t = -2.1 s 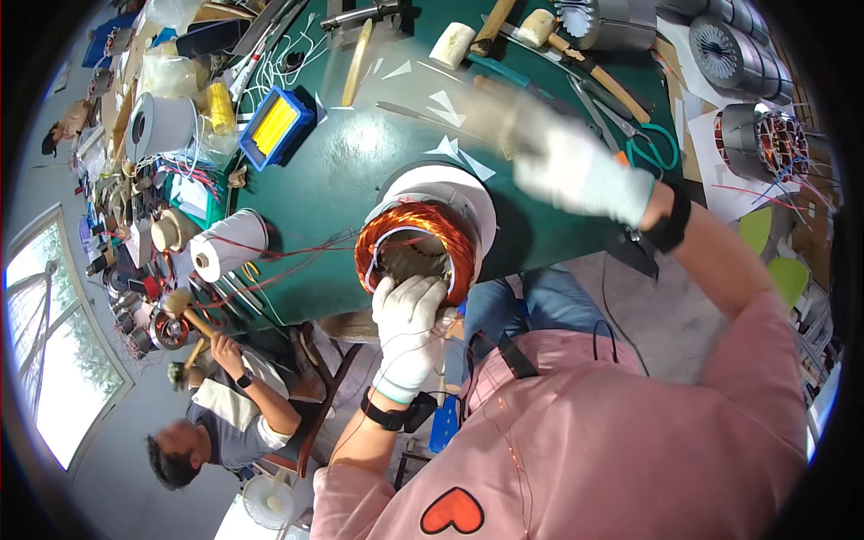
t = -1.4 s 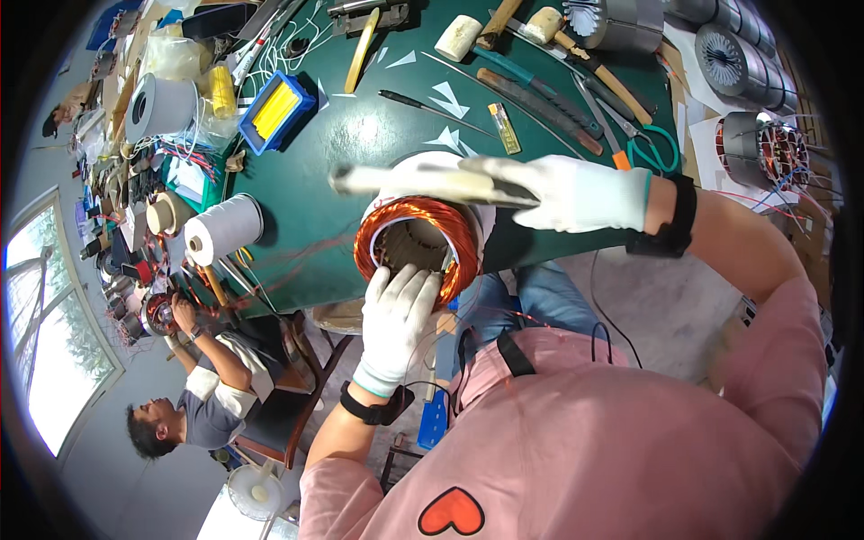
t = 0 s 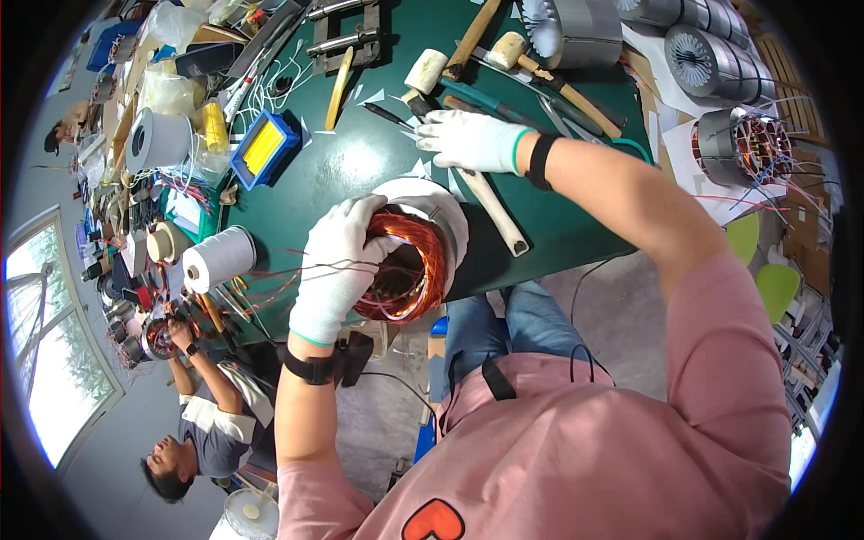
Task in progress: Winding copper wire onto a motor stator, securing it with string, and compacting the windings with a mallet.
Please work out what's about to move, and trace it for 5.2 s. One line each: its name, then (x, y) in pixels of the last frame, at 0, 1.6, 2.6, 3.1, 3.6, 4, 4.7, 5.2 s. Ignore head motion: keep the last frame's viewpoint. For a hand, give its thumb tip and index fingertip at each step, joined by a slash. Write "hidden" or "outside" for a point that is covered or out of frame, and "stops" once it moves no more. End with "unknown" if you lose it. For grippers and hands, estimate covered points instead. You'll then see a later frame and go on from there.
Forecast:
flat wooden beating stick with black tape: (467, 173) (384, 200) (423, 158) (396, 196) (494, 87) (487, 76) (383, 195) (481, 109)
left hand: (389, 242)/(382, 203) (448, 312)/(429, 279) (421, 312)/(405, 280) (427, 309)/(409, 282) (410, 309)/(401, 286) (401, 313)/(401, 283) (423, 306)/(410, 281) (401, 314)/(397, 293)
right hand: (451, 157)/(443, 152) (423, 132)/(392, 121) (502, 170)/(457, 141) (464, 160)/(407, 129) (504, 153)/(484, 105) (465, 142)/(422, 99) (448, 153)/(395, 145) (495, 172)/(469, 121)

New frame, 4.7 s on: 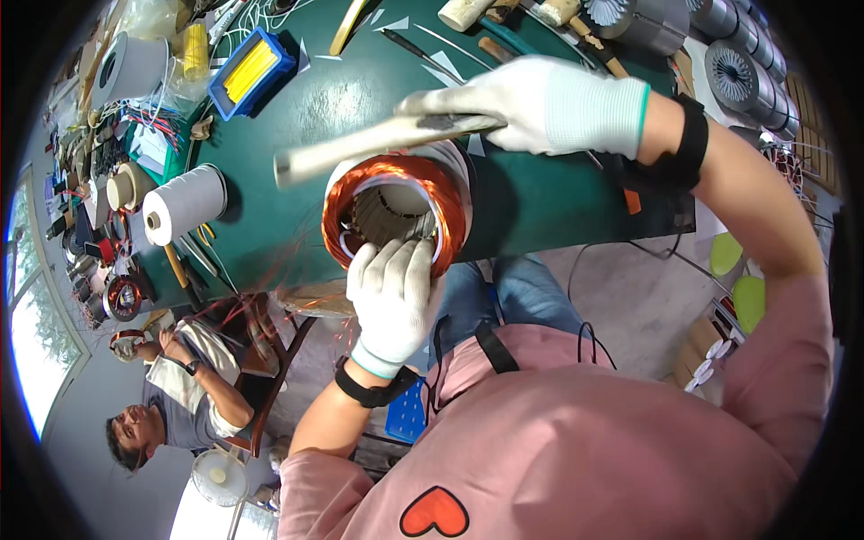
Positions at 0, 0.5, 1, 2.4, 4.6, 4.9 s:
flat wooden beating stick with black tape: (412, 132) (545, 59) (607, 184) (472, 150) (487, 202) (500, 207)
left hand: (435, 271)/(429, 242) (406, 277)/(409, 253) (413, 281)/(420, 239) (438, 277)/(423, 246) (406, 290)/(406, 255) (438, 280)/(424, 242)
right hand: (503, 98)/(438, 75) (548, 132)/(528, 69) (658, 193)/(605, 143) (513, 143)/(482, 87) (512, 227)/(497, 154) (520, 237)/(537, 156)

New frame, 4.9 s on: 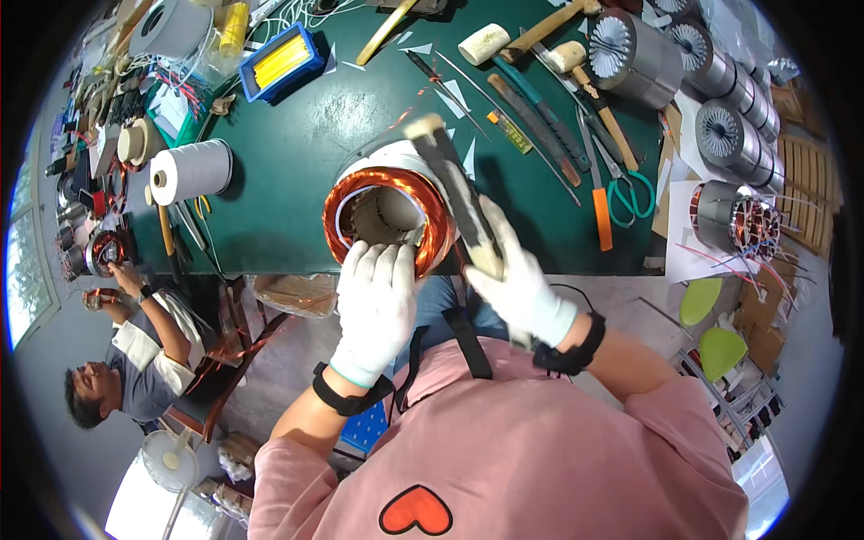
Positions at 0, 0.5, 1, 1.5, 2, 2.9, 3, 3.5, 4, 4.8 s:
flat wooden beating stick with black tape: (475, 227) (542, 196) (472, 188) (451, 271) (435, 206) (501, 126) (519, 93) stops
left hand: (411, 282)/(404, 245) (418, 268)/(417, 233) (417, 357)/(425, 332) (429, 362)/(426, 365) (432, 361)/(438, 342) (388, 330)/(390, 311) (387, 324)/(389, 307) (419, 299)/(413, 291) (464, 249)/(463, 244) (367, 273)/(372, 266)
right hand: (489, 252)/(513, 181) (496, 244)/(527, 180) (508, 231)/(467, 202) (483, 275)/(429, 275) (479, 226)/(437, 191) (523, 177)/(495, 137) (516, 157)/(510, 130) (509, 235)/(504, 221) (496, 238)/(489, 221) (481, 251)/(493, 230)

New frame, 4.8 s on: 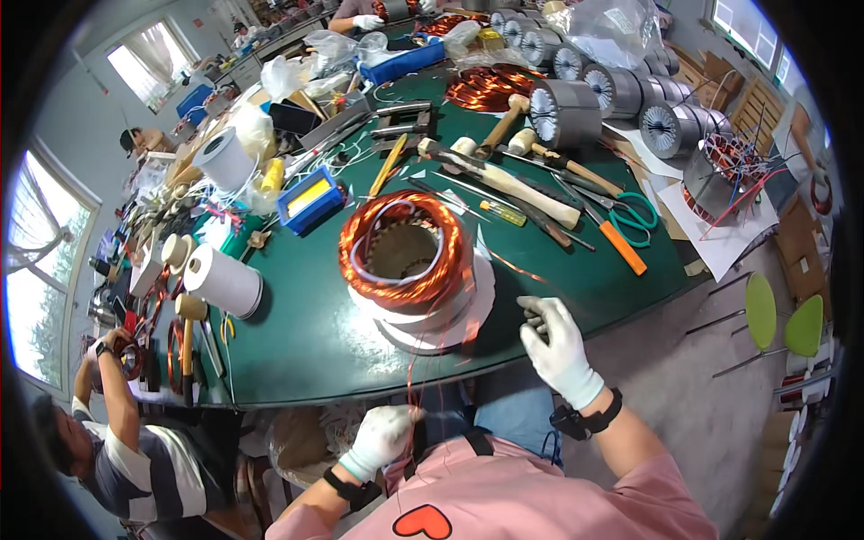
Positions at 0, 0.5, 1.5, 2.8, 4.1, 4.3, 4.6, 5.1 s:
left hand: (405, 424)/(410, 415) (364, 190)/(392, 191) (35, 261)/(48, 264) (339, 313)/(302, 253) (300, 355)/(292, 340) (304, 358)/(295, 343) (301, 355)/(294, 343) (291, 359)/(287, 346)
right hand: (521, 331)/(524, 299) (428, 205)/(453, 165) (582, 310)/(568, 303) (581, 233)/(586, 242) (581, 263)/(581, 257) (582, 264)/(583, 259) (580, 266)/(582, 259) (557, 271)/(556, 262)

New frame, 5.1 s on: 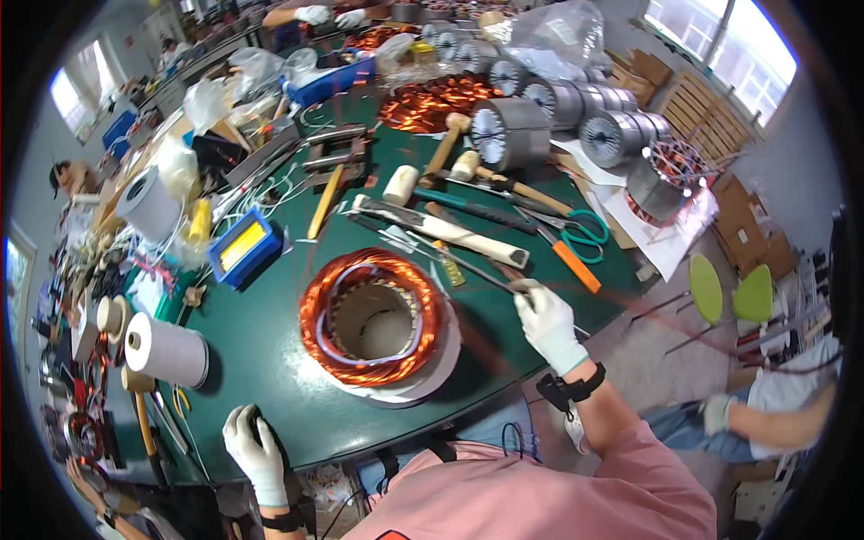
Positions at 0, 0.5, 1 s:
right hand: (516, 298)/(514, 288) (506, 280)/(490, 263) (489, 276)/(486, 238)

